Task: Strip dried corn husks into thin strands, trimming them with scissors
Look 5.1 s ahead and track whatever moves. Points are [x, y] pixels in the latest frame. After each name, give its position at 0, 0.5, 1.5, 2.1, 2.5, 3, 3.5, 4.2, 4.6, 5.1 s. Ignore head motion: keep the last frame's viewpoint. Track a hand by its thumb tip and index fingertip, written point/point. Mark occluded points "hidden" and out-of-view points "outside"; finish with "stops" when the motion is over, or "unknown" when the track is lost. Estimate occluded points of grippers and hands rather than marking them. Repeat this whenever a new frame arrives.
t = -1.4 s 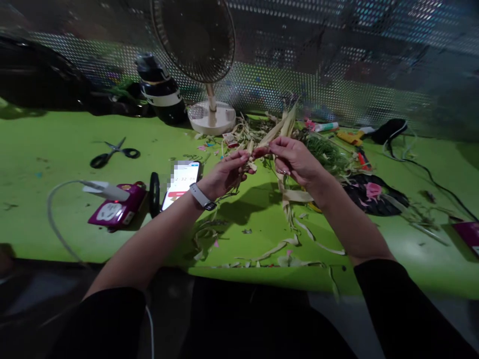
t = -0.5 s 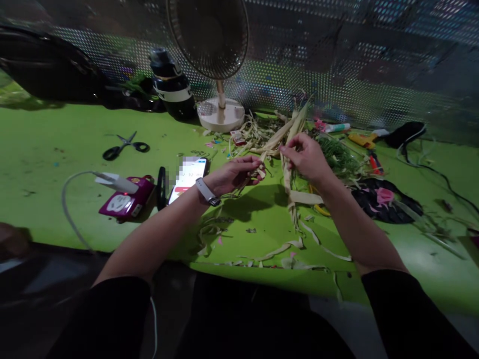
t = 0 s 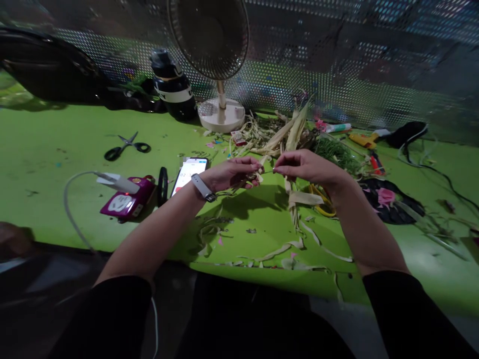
small knotted corn husk strip: [260, 172] [268, 176] [260, 162] [265, 169] [272, 170] [258, 165] [260, 169] [262, 161] [260, 162] [262, 165]
left hand: [259, 170]/[258, 167] [268, 179]/[265, 181] [264, 160]/[258, 157] [270, 173]/[264, 172] [274, 175]/[269, 171] [262, 158]/[256, 158] [263, 167]/[260, 167] [262, 160]/[256, 150] [262, 163]/[260, 157] [261, 168]/[260, 165]
right hand: [273, 172]/[275, 173] [275, 170]/[279, 172] [264, 167]/[267, 169] [268, 167]/[268, 171] [265, 160]/[272, 165] [263, 171]/[268, 176] [264, 174]/[268, 179] [266, 163]/[268, 169] [262, 172]/[264, 175] [268, 172]/[270, 177]

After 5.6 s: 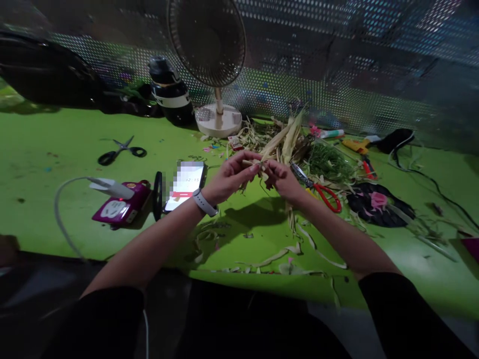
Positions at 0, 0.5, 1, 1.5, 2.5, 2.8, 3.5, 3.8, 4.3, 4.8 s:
small knotted corn husk strip: [260, 169] [254, 165] [256, 164] [263, 168] [262, 204] [259, 201] [253, 203] [253, 202] [253, 203] [252, 196]
left hand: [259, 167]/[260, 160] [252, 158]/[252, 155] [253, 161]/[252, 155] [259, 167]/[259, 163] [259, 207]/[262, 204] [253, 205]/[261, 193] [255, 209]/[258, 208] [256, 206]/[253, 207] [255, 204]/[254, 205] [254, 207]/[256, 200]
right hand: [258, 168]/[263, 174] [269, 165]/[263, 160] [265, 170]/[268, 171] [265, 163]/[270, 166] [261, 190]/[263, 196] [261, 200]/[260, 204] [257, 214]/[256, 214] [261, 211]/[261, 214] [265, 211]/[267, 213] [260, 199]/[263, 204]

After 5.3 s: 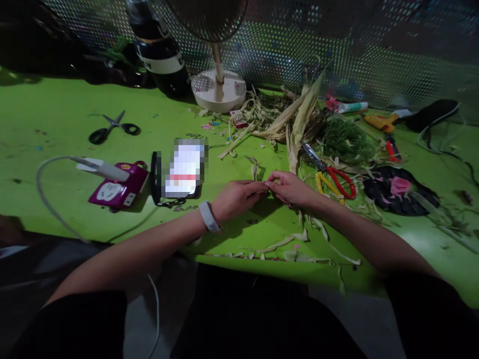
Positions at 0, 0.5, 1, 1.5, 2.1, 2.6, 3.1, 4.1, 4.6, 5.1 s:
left hand: [261, 193]/[269, 190] [261, 190]/[258, 193] [262, 191]/[258, 193] [255, 192]/[259, 192] [255, 191]/[259, 191] [258, 189]/[256, 186] [259, 188]/[254, 185] [258, 189]/[259, 186] [263, 193]/[259, 195] [251, 188]/[241, 192]
right hand: [262, 184]/[268, 187] [261, 196]/[265, 189] [266, 191]/[261, 190] [266, 195]/[270, 195] [264, 199]/[267, 201] [262, 192]/[264, 194] [267, 188]/[266, 188] [261, 185]/[266, 187] [258, 185]/[263, 186] [270, 180]/[270, 183]

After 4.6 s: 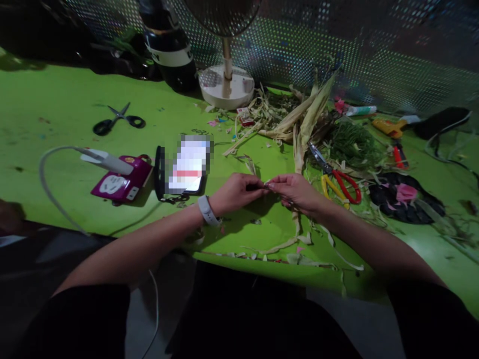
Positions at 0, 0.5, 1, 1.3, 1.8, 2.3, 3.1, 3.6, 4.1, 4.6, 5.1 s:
small knotted corn husk strip: [265, 186] [260, 182] [258, 176] [276, 172] [278, 173] [273, 172] [274, 179] [273, 179] [272, 180] stops
left hand: [269, 193]/[264, 195] [257, 187]/[246, 191] [245, 188]/[241, 192] [261, 181]/[257, 187] [275, 174]/[263, 179] [276, 175]/[268, 181] [284, 189]/[273, 191] [279, 182]/[270, 183] [273, 181]/[267, 178] [273, 190]/[271, 185] [272, 187]/[268, 183]
right hand: [264, 185]/[269, 186] [275, 180]/[275, 183] [276, 175]/[287, 183] [285, 158]/[290, 164] [294, 152]/[299, 166] [284, 163]/[286, 176] [281, 168]/[278, 155] [278, 184]/[274, 183] [280, 189]/[279, 189] [276, 193]/[268, 187] [276, 194]/[268, 189]

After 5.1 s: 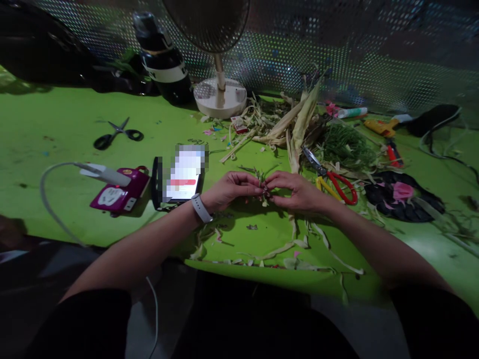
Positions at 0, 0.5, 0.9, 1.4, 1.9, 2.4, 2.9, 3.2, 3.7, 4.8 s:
right hand: [270, 198]/[263, 194] [270, 199]/[262, 195] [270, 200]/[262, 197] [267, 197]/[264, 197] [267, 197]/[264, 196] [268, 195]/[266, 197] [268, 192]/[260, 188] [268, 191]/[265, 190] [268, 193]/[265, 190] [267, 187]/[259, 179]

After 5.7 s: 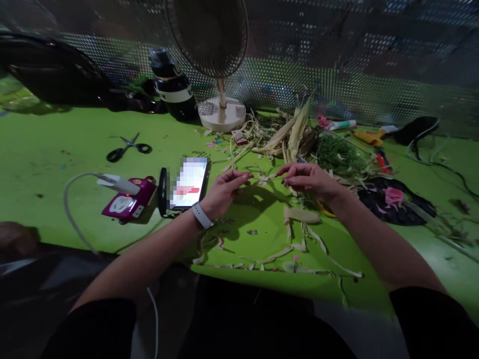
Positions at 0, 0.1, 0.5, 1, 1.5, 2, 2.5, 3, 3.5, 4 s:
small knotted corn husk strip: [263, 181] [261, 179] [259, 190] [261, 192] [263, 189] [266, 184] [253, 178] [248, 174] stops
scissors with red and yellow handles: [326, 199] [326, 199] [326, 199] [326, 199] [326, 199] [326, 199] [322, 189] [320, 183] [327, 178] [343, 167]
left hand: [252, 178]/[245, 181] [251, 176]/[243, 180] [255, 177]/[249, 182] [263, 187]/[252, 192] [259, 205]/[249, 148] [224, 157]/[229, 164] [256, 178]/[250, 179] [253, 177]/[246, 172] [253, 179]/[248, 176] [253, 175]/[247, 178]
right hand: [286, 182]/[288, 183] [286, 177]/[288, 178] [269, 183]/[274, 185] [265, 199]/[267, 201] [277, 171]/[282, 173] [279, 170]/[288, 173] [299, 154]/[303, 157] [322, 194]/[328, 188] [331, 189]/[334, 183] [334, 177]/[338, 172]

